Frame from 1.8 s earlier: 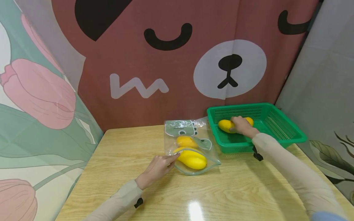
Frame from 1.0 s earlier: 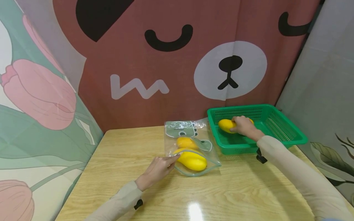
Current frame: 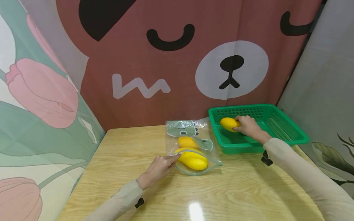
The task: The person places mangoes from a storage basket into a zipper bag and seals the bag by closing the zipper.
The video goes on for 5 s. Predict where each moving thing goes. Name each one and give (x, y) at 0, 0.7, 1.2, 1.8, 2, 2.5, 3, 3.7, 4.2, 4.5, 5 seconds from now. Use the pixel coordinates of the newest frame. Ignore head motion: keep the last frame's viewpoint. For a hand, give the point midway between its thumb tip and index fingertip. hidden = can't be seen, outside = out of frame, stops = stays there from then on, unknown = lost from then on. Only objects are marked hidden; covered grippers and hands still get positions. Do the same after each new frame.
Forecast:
large yellow mango: (230, 124) (230, 123) (231, 123) (232, 124) (232, 124) (232, 123) (230, 124) (227, 127) (224, 128) (222, 129) (220, 131)
right hand: (236, 124) (236, 123) (237, 123) (238, 123) (238, 123) (237, 123) (236, 125) (233, 128) (231, 130) (229, 131) (227, 134)

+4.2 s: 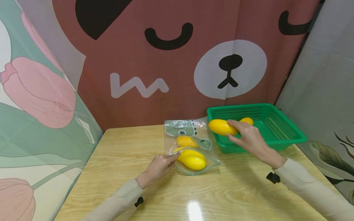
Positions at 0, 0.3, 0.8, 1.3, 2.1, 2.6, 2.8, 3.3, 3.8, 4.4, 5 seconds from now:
large yellow mango: (222, 128) (221, 129) (219, 131) (218, 133) (214, 137) (213, 139) (212, 142) (209, 145) (208, 149) (204, 156) (202, 163)
right hand: (229, 129) (227, 131) (226, 133) (225, 136) (222, 139) (220, 142) (218, 144) (216, 148) (215, 152) (213, 160) (212, 167)

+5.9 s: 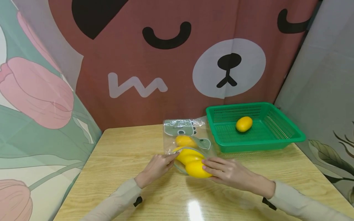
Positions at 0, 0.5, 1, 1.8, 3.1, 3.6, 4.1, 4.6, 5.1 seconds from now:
large yellow mango: (200, 169) (199, 171) (197, 168) (194, 166) (191, 166) (190, 164) stops
right hand: (208, 173) (206, 174) (206, 173) (201, 172) (198, 170) (197, 168) stops

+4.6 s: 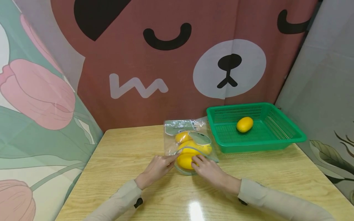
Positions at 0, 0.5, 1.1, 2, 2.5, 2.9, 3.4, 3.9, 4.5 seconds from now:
right hand: (197, 165) (198, 166) (198, 167) (198, 166) (198, 169) (199, 168) (201, 165) (204, 159) (208, 153)

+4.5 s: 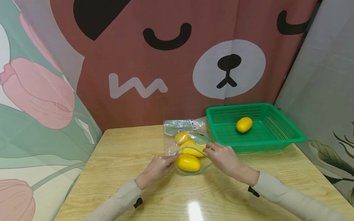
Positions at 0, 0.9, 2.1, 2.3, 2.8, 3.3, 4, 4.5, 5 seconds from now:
right hand: (207, 152) (214, 143) (223, 135) (225, 134) (228, 131) (232, 129) (237, 126) (240, 126) (241, 125)

